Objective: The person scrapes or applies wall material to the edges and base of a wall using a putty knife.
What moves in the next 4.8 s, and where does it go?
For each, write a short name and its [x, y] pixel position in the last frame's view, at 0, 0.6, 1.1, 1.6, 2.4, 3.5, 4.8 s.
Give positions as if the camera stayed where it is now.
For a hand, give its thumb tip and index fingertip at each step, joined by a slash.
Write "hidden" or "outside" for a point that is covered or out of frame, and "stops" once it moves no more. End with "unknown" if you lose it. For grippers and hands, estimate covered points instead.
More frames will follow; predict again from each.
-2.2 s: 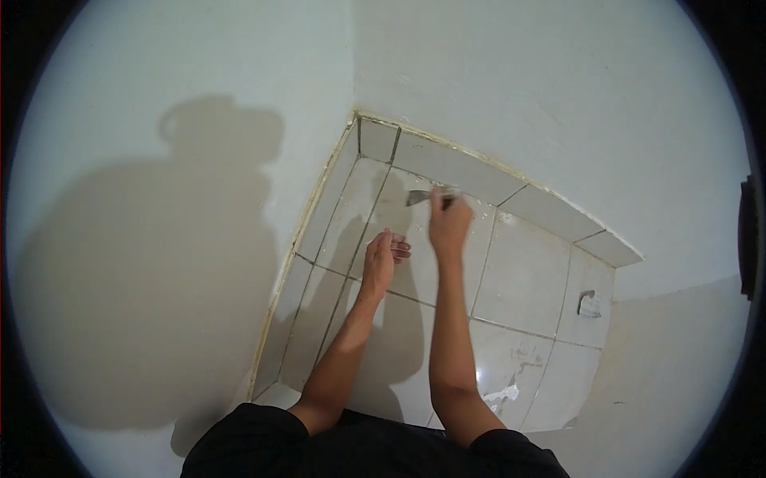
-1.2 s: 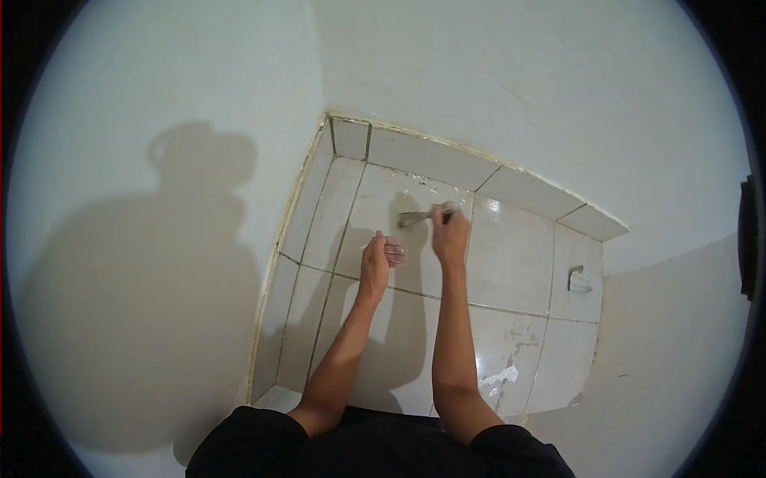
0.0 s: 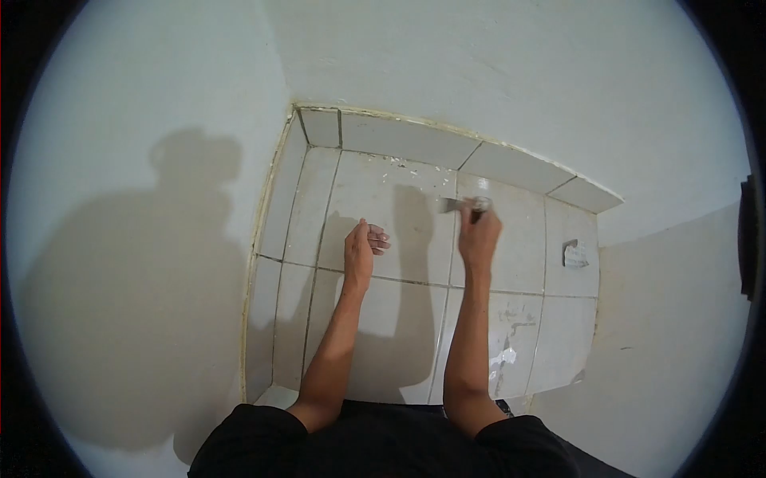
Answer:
metal putty knife: [464, 204] [381, 159] [399, 160] [445, 170] [429, 178] [406, 164] [370, 184]
left hand: [363, 220]/[382, 232] [361, 205]/[379, 212] [368, 197]/[384, 203] [387, 198]/[402, 205] [398, 203]/[411, 209] [391, 202]/[406, 208] [348, 206]/[360, 212]
right hand: [457, 204]/[462, 214] [396, 155]/[394, 167] [417, 156]/[418, 165] [463, 167]/[463, 177] [438, 173]/[440, 180] [424, 158]/[419, 165] [371, 190]/[376, 197]

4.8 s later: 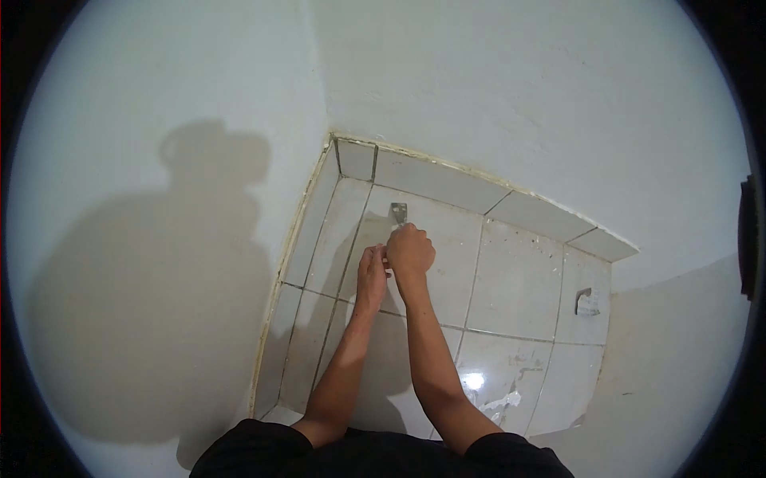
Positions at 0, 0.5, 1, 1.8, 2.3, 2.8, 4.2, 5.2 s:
metal putty knife: [400, 223] [364, 210] [368, 210] [331, 240] [332, 215] [324, 274] [298, 336] [369, 248]
left hand: [378, 244]/[388, 250] [359, 242]/[375, 246] [348, 246]/[364, 248] [311, 292]/[336, 278] [316, 286]/[345, 274] [326, 322]/[357, 303] [329, 323]/[362, 304] [360, 295]/[382, 286]
right hand: [401, 230]/[405, 237] [370, 216]/[375, 220] [368, 222]/[374, 231] [330, 260]/[337, 262] [338, 221]/[338, 206] [317, 279]/[318, 261] [302, 345]/[291, 330] [382, 243]/[380, 242]

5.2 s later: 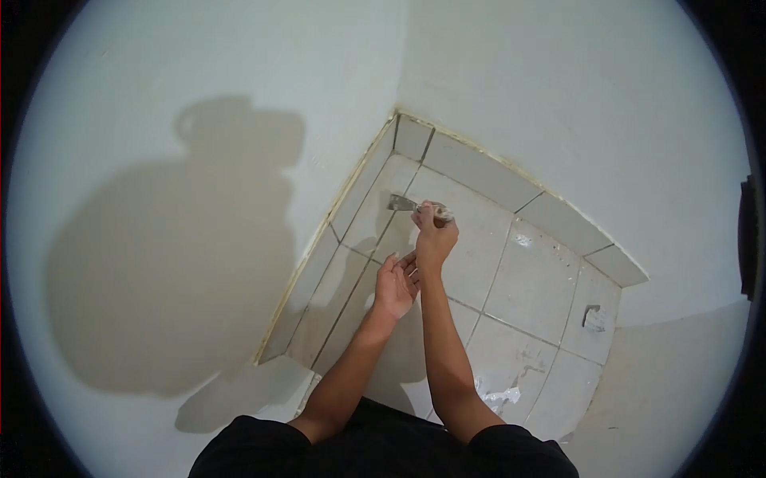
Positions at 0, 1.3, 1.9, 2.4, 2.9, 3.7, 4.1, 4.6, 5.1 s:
metal putty knife: [416, 208] [546, 222] [552, 235] [549, 238] [545, 233] [557, 242] [564, 248] [546, 250] [563, 266]
left hand: [397, 253]/[418, 250] [492, 224]/[500, 232] [526, 243]/[529, 249] [521, 244]/[526, 249] [515, 245]/[519, 251] [514, 247]/[518, 252] [519, 261]/[523, 265] [531, 264]/[532, 267] [527, 274]/[527, 275]
right hand: [429, 205]/[427, 206] [546, 215]/[547, 221] [562, 231]/[558, 234] [562, 237]/[558, 239] [562, 230]/[558, 234] [567, 236]/[563, 240] [573, 241]/[570, 243] [565, 244]/[561, 249] [577, 261]/[573, 266]

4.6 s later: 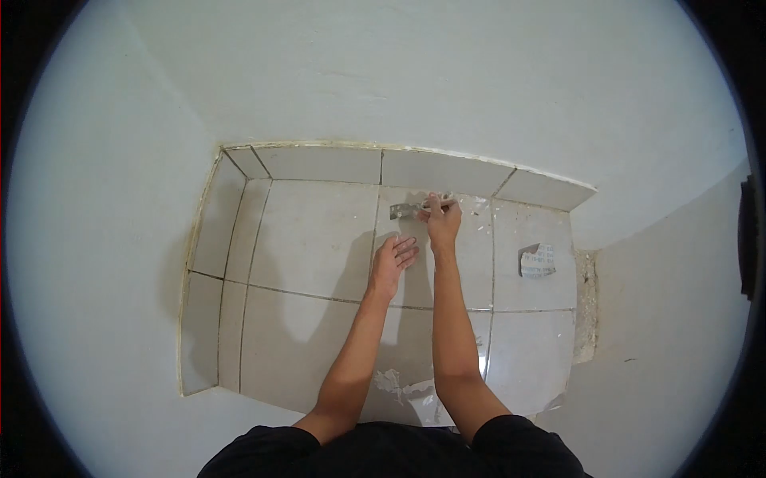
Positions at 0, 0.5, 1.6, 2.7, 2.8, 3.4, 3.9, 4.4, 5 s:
metal putty knife: [420, 210] [443, 222] [423, 220] [346, 247] [346, 238] [330, 221] [380, 181] [361, 183] [387, 180]
left hand: [394, 236]/[407, 237] [392, 248]/[404, 247] [338, 247]/[359, 251] [345, 250]/[354, 264] [338, 244]/[353, 256] [320, 239]/[340, 249] [333, 227]/[354, 234] [331, 218]/[353, 223] [330, 224]/[352, 229]
right hand: [441, 195]/[441, 202] [458, 210]/[460, 216] [409, 218]/[410, 223] [341, 265]/[350, 264] [340, 253]/[350, 255] [336, 217]/[347, 226] [375, 175]/[386, 175] [369, 174]/[377, 177] [374, 177]/[385, 180]

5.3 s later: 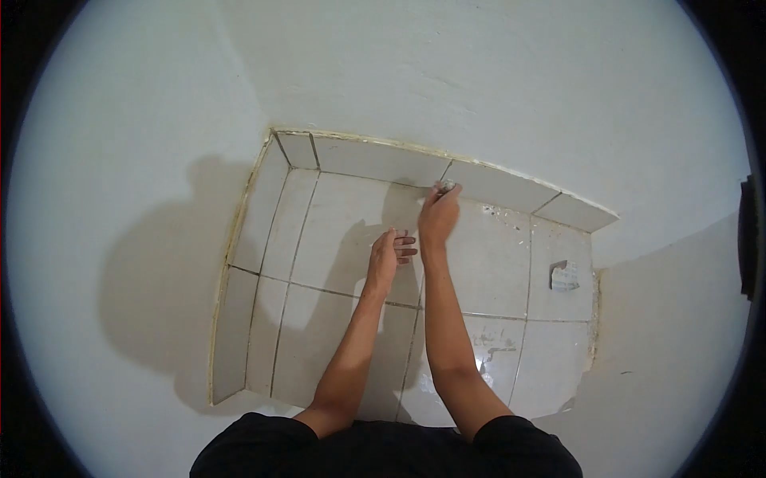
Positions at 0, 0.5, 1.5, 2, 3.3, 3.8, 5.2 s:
metal putty knife: [443, 188] [483, 220] [442, 342] [456, 339] [463, 287] [454, 276] [494, 284]
left hand: [392, 229]/[407, 234] [408, 245]/[423, 251] [444, 337]/[438, 353] [455, 346]/[450, 358] [434, 297]/[449, 310] [449, 300]/[462, 312] [488, 305]/[501, 315]
right hand: [436, 186]/[446, 191] [477, 218]/[486, 222] [445, 359]/[449, 345] [452, 351]/[459, 340] [469, 285]/[469, 285] [471, 265]/[473, 265] [505, 272]/[512, 268]

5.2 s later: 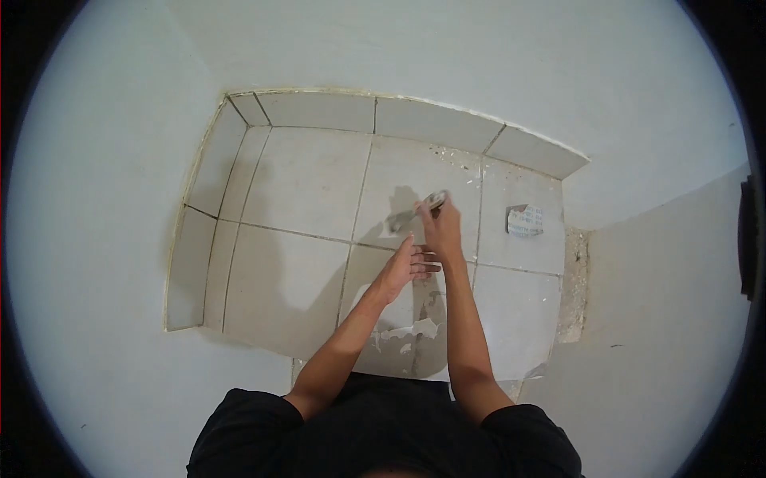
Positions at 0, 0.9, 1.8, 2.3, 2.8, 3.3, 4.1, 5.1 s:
metal putty knife: [415, 212] [496, 281] [503, 278] [470, 328] [455, 329] [448, 318] [470, 281] [526, 332]
left hand: [410, 234]/[433, 250] [501, 294]/[493, 311] [482, 295]/[466, 325] [485, 347]/[452, 358] [449, 346]/[425, 357] [434, 343]/[414, 355] [448, 326]/[433, 344] [511, 327]/[494, 345]
right hand: [427, 198]/[437, 195] [504, 293]/[509, 293] [506, 291]/[508, 285] [470, 345]/[472, 335] [455, 344]/[458, 336] [444, 330]/[448, 327] [466, 290]/[469, 285] [527, 335]/[526, 336]

